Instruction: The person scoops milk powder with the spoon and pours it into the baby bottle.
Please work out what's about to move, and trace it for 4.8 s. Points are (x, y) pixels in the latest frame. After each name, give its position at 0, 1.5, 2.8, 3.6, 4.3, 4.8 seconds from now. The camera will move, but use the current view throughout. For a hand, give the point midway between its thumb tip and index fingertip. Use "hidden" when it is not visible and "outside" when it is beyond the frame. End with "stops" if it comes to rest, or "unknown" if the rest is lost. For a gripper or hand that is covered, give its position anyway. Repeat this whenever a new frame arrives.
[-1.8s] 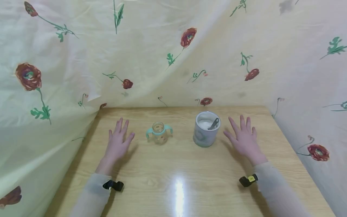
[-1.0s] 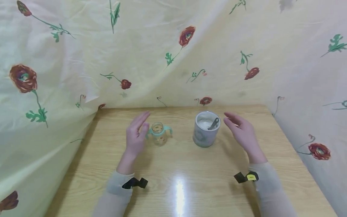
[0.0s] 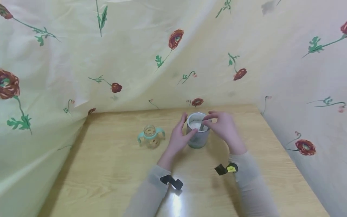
left hand: (197, 119) (200, 125) stops
right hand: (210, 121) (209, 122) (210, 120) (204, 124) (202, 127) (202, 128)

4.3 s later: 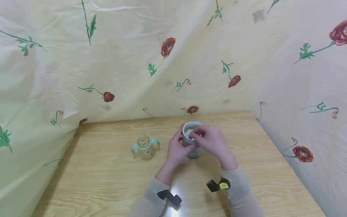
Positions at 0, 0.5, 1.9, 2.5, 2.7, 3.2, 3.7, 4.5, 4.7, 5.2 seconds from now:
metal measuring spoon: (191, 136) (192, 136) (202, 135) (202, 133) (202, 133) stops
right hand: (197, 135) (197, 136) (215, 129) (217, 131) stops

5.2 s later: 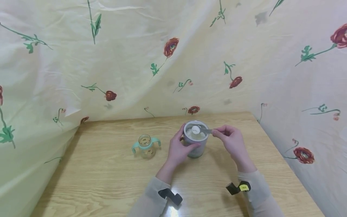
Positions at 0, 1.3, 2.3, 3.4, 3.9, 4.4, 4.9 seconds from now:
metal measuring spoon: (204, 131) (204, 130) (201, 126) (187, 130) (164, 139) (152, 137) (152, 137)
left hand: (199, 133) (198, 133) (181, 125) (145, 135) (146, 140) stops
right hand: (219, 132) (220, 130) (217, 128) (205, 134) (181, 143) (168, 139) (167, 137)

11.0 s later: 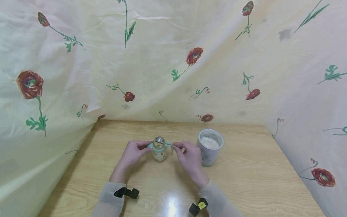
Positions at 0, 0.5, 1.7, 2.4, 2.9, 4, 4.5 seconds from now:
metal measuring spoon: (166, 143) (166, 143) (167, 140) (198, 131) (209, 128) (217, 139) (213, 139)
left hand: (159, 147) (159, 146) (156, 141) (162, 137) (176, 132) (205, 140) (210, 142)
right hand: (179, 146) (179, 145) (183, 142) (217, 134) (227, 131) (229, 141) (222, 144)

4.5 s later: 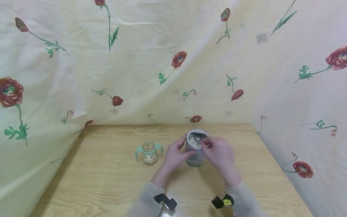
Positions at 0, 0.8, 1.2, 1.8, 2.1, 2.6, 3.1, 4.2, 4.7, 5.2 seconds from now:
metal measuring spoon: (200, 139) (194, 142) (194, 143) (196, 141) (198, 140) (205, 140) stops
right hand: (208, 143) (200, 143) (203, 140) (209, 137) (212, 136) (220, 139) stops

